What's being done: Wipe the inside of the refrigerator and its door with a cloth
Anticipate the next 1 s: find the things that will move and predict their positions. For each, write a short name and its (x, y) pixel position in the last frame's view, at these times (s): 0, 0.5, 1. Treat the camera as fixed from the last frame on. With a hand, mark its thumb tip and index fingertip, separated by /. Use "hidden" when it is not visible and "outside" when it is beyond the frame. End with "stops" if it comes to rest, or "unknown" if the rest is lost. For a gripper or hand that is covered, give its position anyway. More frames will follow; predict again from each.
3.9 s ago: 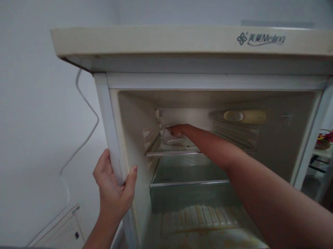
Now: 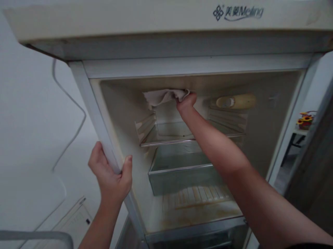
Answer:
white cleaning cloth: hidden (222, 111) (191, 181)
left hand: (132, 157)/(102, 143) (134, 160)/(101, 145) (201, 191)/(193, 176)

